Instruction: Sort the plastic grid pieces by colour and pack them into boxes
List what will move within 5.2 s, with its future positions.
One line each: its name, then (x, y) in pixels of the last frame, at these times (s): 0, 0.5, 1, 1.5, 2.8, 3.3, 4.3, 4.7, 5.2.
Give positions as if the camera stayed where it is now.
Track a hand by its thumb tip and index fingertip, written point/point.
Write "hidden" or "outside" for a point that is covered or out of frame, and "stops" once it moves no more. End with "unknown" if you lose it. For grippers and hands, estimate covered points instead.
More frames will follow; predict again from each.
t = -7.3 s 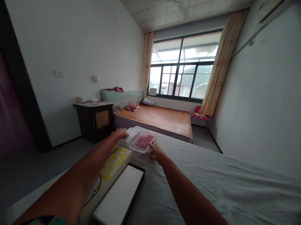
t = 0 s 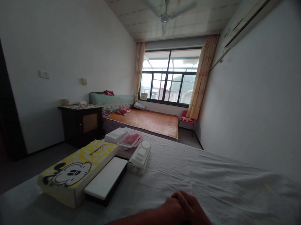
small white open box: (139, 163) (139, 163) (139, 163) (139, 163) (135, 168) (141, 161) (142, 154) (139, 149) (178, 175)
white moulded plastic insert: (141, 153) (141, 153) (141, 153) (141, 153) (143, 151) (170, 169) (166, 168) (168, 166) (202, 158)
lime green grid pieces: hidden hidden hidden hidden (137, 159) (142, 155) (149, 161) (148, 169) (148, 169)
right hand: (178, 194)/(172, 204) (178, 194)/(172, 203) (178, 194)/(172, 203) (182, 195)/(175, 199) (144, 149)/(150, 144) (174, 169)/(174, 165) (171, 172)/(171, 166) (173, 171)/(173, 165) (208, 159)/(207, 157)

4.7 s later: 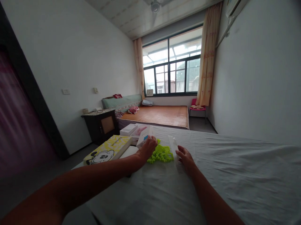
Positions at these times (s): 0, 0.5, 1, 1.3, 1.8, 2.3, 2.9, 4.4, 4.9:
small white open box: (146, 136) (179, 152) (188, 164) (185, 159) (188, 151) (191, 137) stops
white moulded plastic insert: (173, 148) (201, 136) (187, 157) (185, 158) (188, 151) (191, 135) stops
black box: (132, 154) (132, 154) (132, 154) (132, 154) (132, 154) (132, 154) (124, 162) (148, 149) (149, 123)
flat white lid: (130, 152) (130, 152) (130, 152) (130, 152) (130, 152) (130, 152) (127, 158) (180, 139) (184, 138)
left hand: (153, 148)/(162, 143) (181, 169)/(175, 146) (180, 176)/(178, 156) (173, 179)/(176, 162) (167, 187)/(173, 173) (129, 181)/(137, 173) (115, 186)/(115, 172) (147, 156)/(156, 141) (149, 138)/(160, 131)
right hand: (177, 150)/(178, 146) (204, 136)/(206, 135) (182, 158)/(188, 156) (190, 167)/(191, 157) (195, 162)/(190, 147) (198, 141)/(194, 135) (121, 176)/(118, 162) (190, 144)/(188, 146) unknown

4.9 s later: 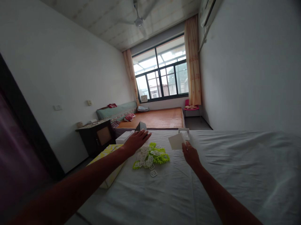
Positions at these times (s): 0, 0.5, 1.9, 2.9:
black box: (141, 129) (176, 161) (167, 145) (167, 136)
flat white lid: (175, 138) (178, 137) (168, 146) (168, 136)
white grid pieces: (147, 157) (149, 164) stops
left hand: (142, 142)/(152, 135) (176, 180)/(165, 157) (159, 172)/(162, 157) (168, 175)/(171, 169)

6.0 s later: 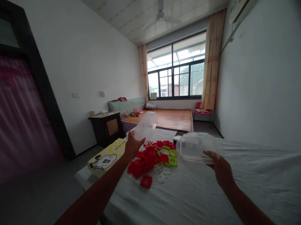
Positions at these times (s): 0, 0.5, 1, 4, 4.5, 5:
clear plastic container: hidden (192, 181) (193, 181) (195, 139) stops
clear plastic lid: (198, 148) (196, 166) (193, 169) (194, 134) stops
yellow cartoon shoebox lid: (108, 157) (108, 157) (108, 157) (108, 157) (108, 157) (115, 160)
right hand: (213, 152)/(207, 151) (220, 180)/(206, 167) (218, 196)/(203, 177) (202, 135)/(206, 133) (164, 167)/(162, 163) (121, 164)/(120, 160)

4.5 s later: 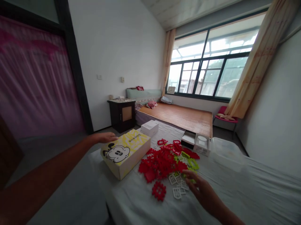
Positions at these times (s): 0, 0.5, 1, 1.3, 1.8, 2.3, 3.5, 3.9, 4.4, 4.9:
yellow cartoon shoebox lid: (126, 147) (129, 153) (136, 146) (153, 134) (215, 154) (251, 177) (250, 181) (275, 180) outside outside
white shoebox base: hidden (122, 176) (128, 165) (133, 160) (135, 149) (161, 143) (164, 128) (187, 139) outside outside
grey grid pieces: hidden hidden hidden (136, 153) (135, 146) (167, 147) (162, 161) stops
left hand: (121, 139)/(117, 140) (122, 145)/(120, 151) (119, 140)/(123, 145) (124, 149)/(126, 153) (127, 138)/(129, 139) (170, 142)/(169, 138) (171, 131)/(171, 125) (173, 129)/(173, 125) (219, 193)/(220, 185) (233, 211)/(232, 203)
right hand: (186, 182)/(183, 174) (135, 164)/(134, 156) (151, 153)/(151, 149) (168, 145)/(163, 144) (247, 178)/(229, 163) (298, 216)/(272, 191) (299, 221)/(273, 195) outside/(297, 198) outside outside

